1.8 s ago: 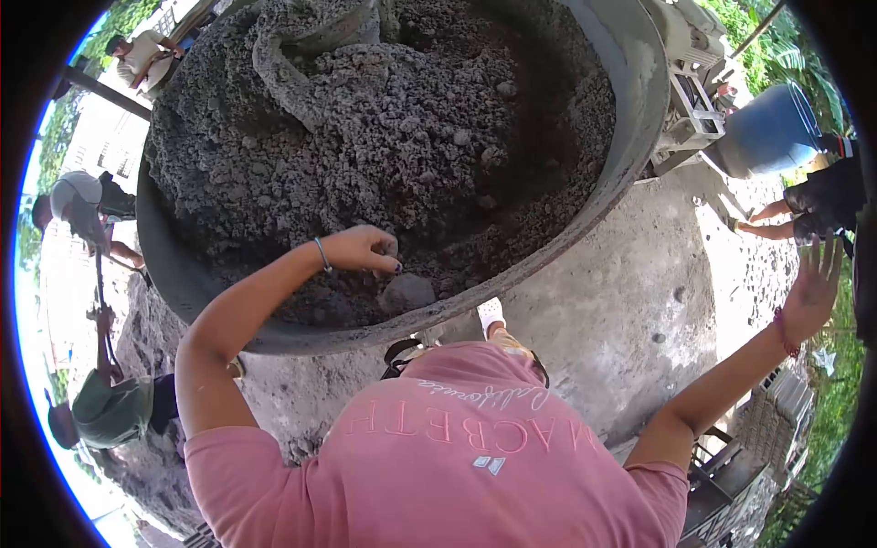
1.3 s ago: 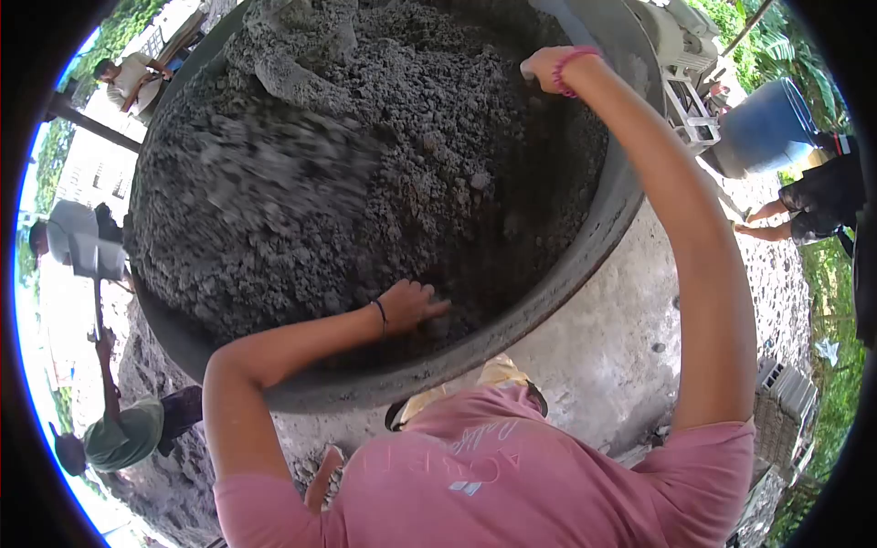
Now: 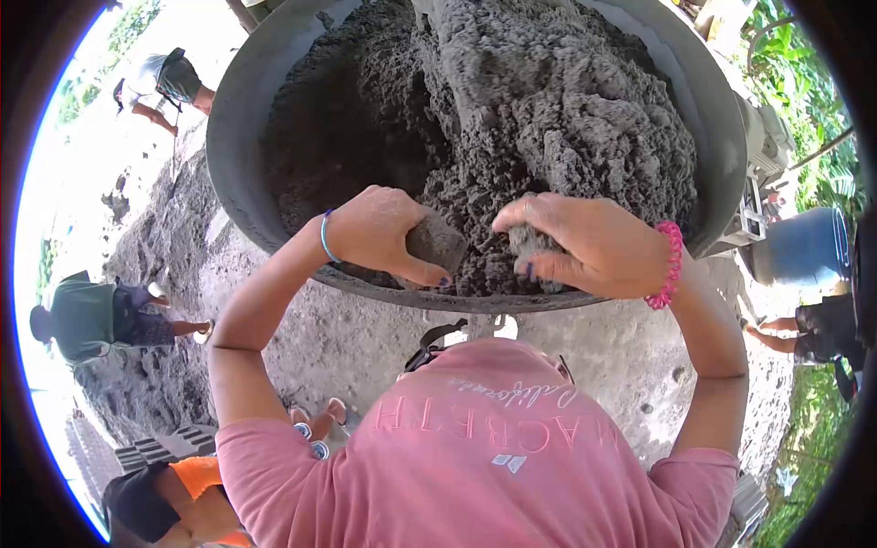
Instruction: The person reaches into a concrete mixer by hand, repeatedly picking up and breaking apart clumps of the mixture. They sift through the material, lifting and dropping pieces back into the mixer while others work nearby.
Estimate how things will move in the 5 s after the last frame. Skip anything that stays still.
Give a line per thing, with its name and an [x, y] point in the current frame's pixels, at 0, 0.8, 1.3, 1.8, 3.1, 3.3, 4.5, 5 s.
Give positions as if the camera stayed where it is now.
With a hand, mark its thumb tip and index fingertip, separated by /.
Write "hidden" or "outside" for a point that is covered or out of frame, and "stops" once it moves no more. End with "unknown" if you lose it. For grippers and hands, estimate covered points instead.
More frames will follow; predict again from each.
large rounded grey clump: [434, 248] [516, 186] [711, 316] [699, 383] hidden hidden hidden hidden
dark grey clump: [536, 252] [566, 218] hidden hidden hidden hidden hidden hidden
left hand: [437, 276]/[416, 238] [535, 213]/[489, 180] [569, 240]/[588, 196] [497, 226]/[503, 204] [337, 74]/[332, 70] [331, 73]/[328, 65] [224, 89]/[222, 87] [250, 267]/[245, 240]
right hand: [529, 256]/[512, 217] [600, 203]/[561, 192] [733, 323]/[723, 280] [710, 417]/[703, 413] [421, 213]/[412, 211] [366, 211]/[362, 203] [373, 235]/[356, 238] [288, 278]/[255, 262]

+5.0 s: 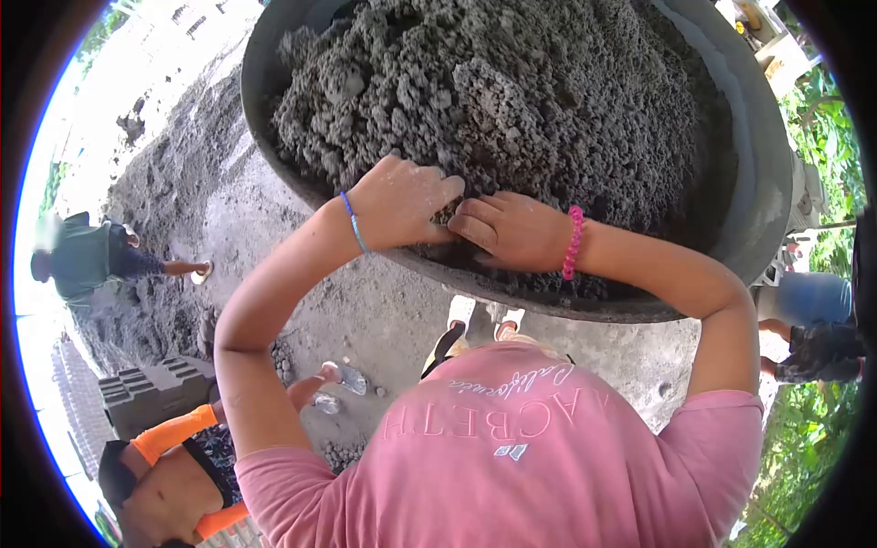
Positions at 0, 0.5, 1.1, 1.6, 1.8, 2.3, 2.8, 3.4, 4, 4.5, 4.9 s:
oblong grey clump: hidden [400, 268] [411, 223] [538, 313] [675, 164] [740, 186] [743, 179] [733, 175] [732, 181] [730, 183] [737, 177]
small angular grey clump: hidden hidden hidden hidden hidden hidden [308, 202] [509, 243] [440, 198] [344, 67] [388, 59]
left hand: [441, 231]/[436, 192] [274, 140]/[264, 151] [303, 120]/[294, 122] [328, 167]/[322, 158] [336, 138]/[331, 131] [314, 201]/[300, 185] [317, 218]/[302, 206] [516, 275]/[484, 270] [424, 168]/[446, 199] [344, 82]/[330, 74] [345, 82]/[400, 66]
right hand: [489, 254]/[454, 226] [435, 273]/[418, 253] [421, 242]/[407, 213] [524, 304]/[536, 281] [665, 152]/[662, 147] [728, 175]/[729, 168] [733, 170]/[735, 160] [725, 169]/[723, 159] [722, 179]/[717, 160] [726, 185]/[712, 164] [732, 177]/[718, 157]

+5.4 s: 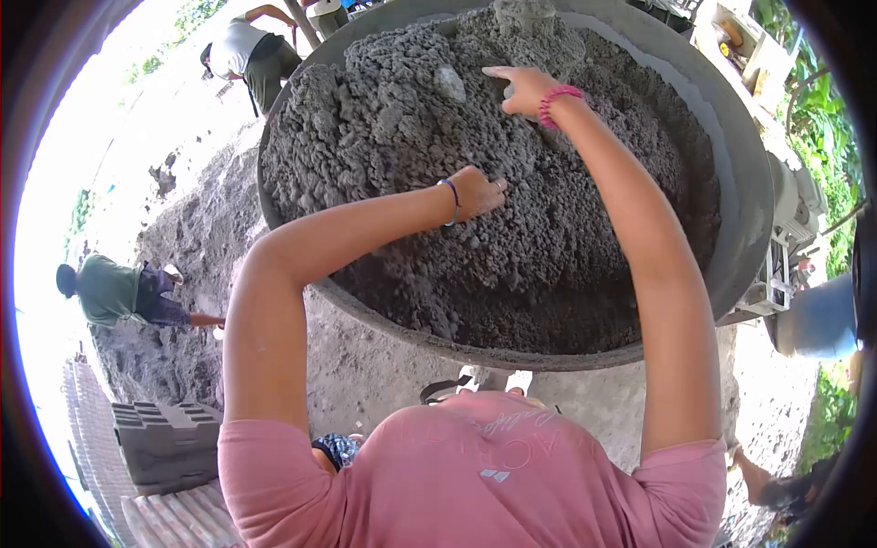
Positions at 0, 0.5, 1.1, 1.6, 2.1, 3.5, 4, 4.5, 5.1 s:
oblong grey clump: [511, 93] [504, 50] hidden [554, 347] [499, 359] [707, 541] hidden hidden hidden
small angular grey clump: hidden hidden [562, 229] [368, 326] [358, 305] [702, 532] hidden hidden hidden
pale grey clump: [449, 84] [521, 24] hidden [340, 402] [298, 397] hidden hidden hidden hidden
left hand: [470, 203]/[494, 195] [543, 199]/[569, 192] [542, 328]/[562, 230] [379, 328]/[383, 319] [363, 317]/[369, 315] [709, 533]/[716, 511] [655, 515]/[655, 507] [568, 454]/[563, 452] [555, 508]/[558, 492]
right hand: [505, 112]/[497, 77] [500, 67]/[519, 34] unknown

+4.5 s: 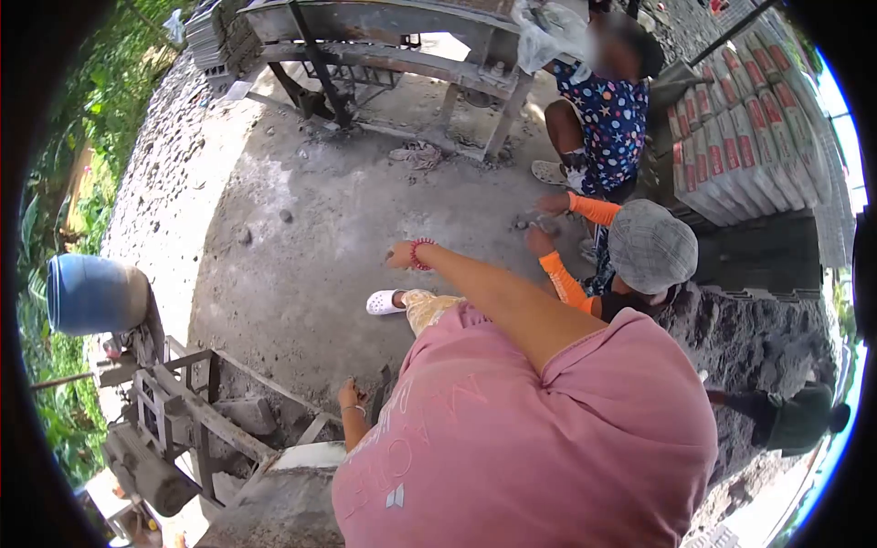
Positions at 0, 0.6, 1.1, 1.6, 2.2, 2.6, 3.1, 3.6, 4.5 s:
left hand: [347, 376]/[352, 378] [356, 319]/[355, 326] [108, 257]/[88, 257] [235, 305]/[232, 314] [370, 383]/[375, 385] [316, 400]/[313, 391] [337, 457]/[339, 448] outside outside
right hand: [391, 267]/[392, 267] [539, 302]/[539, 303] [469, 256]/[467, 249] [514, 303]/[517, 300] [498, 297]/[501, 296] [417, 276]/[422, 277] [297, 367]/[303, 365] [180, 478]/[184, 480] outside

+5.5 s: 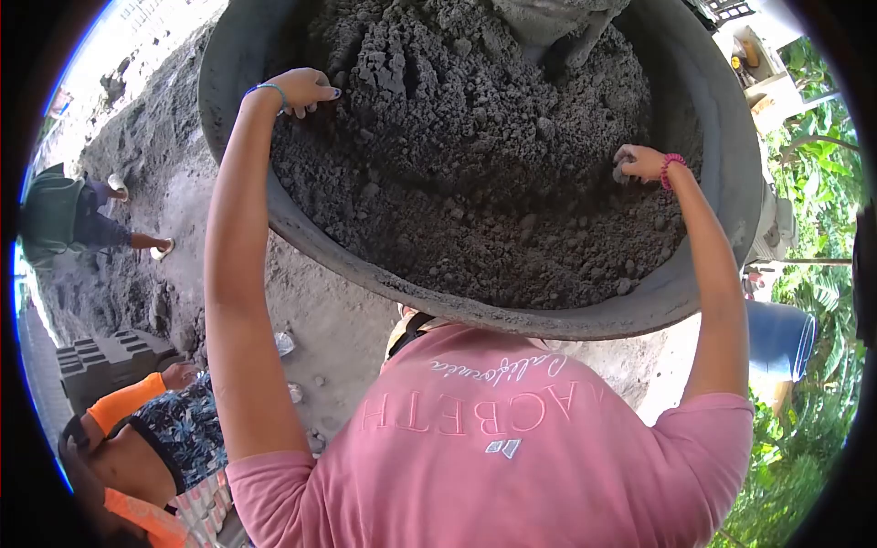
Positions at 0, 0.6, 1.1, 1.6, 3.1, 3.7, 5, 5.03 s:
small round grey clump: [622, 173] [649, 145] [688, 157] [673, 124] hidden hidden hidden hidden
flat grey clump: hidden outside outside outside [428, 211] [501, 134] [685, 498] [698, 504]
left hand: [334, 92]/[322, 96] [528, 83]/[527, 80] [574, 79]/[575, 72] [538, 136]/[532, 109] [455, 201]/[445, 168] [567, 192]/[596, 122] [678, 333]/[678, 307] [676, 325]/[676, 297]
right hand: [621, 175]/[618, 165] [652, 155]/[646, 141] [693, 157]/[688, 149] [689, 117]/[671, 121] [766, 157]/[763, 139] [684, 222]/[639, 195] [655, 519]/[663, 497] [670, 529]/[674, 508]

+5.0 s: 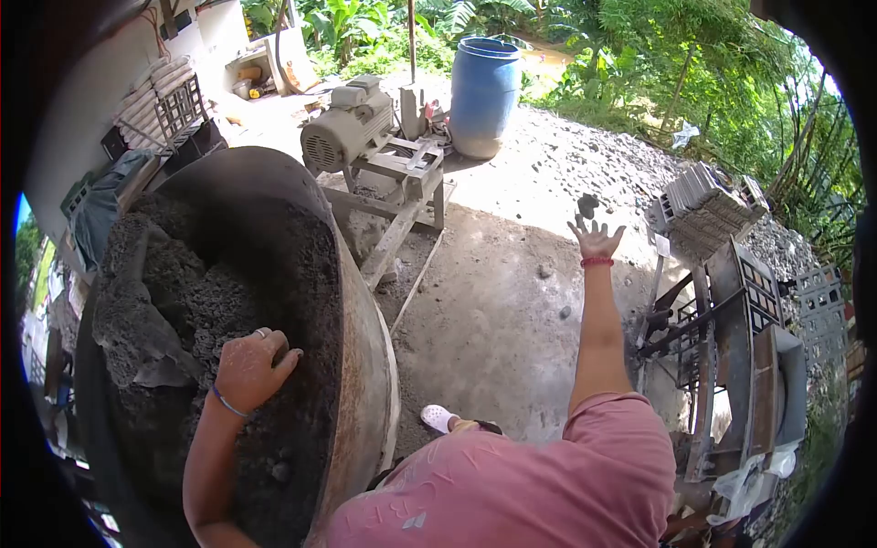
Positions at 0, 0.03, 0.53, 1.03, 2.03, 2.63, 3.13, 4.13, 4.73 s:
flat grey clump: [588, 205] [593, 185] hidden hidden hidden hidden hidden hidden hidden
small grey lump: hidden hidden hidden hidden hidden [281, 504] [253, 482] [202, 430] [232, 364]
left hand: [298, 356]/[280, 357] [290, 360]/[272, 361] [193, 432]/[184, 441] [179, 482]/[176, 489] [137, 532]/[132, 530] unknown
right hand: [622, 229]/[601, 221] [633, 206]/[614, 202] [461, 116]/[486, 95] [568, 67]/[573, 37] [293, 474]/[294, 485] [277, 510]/[286, 506] [192, 358]/[205, 342] [199, 434]/[189, 408] [245, 373]/[236, 360]

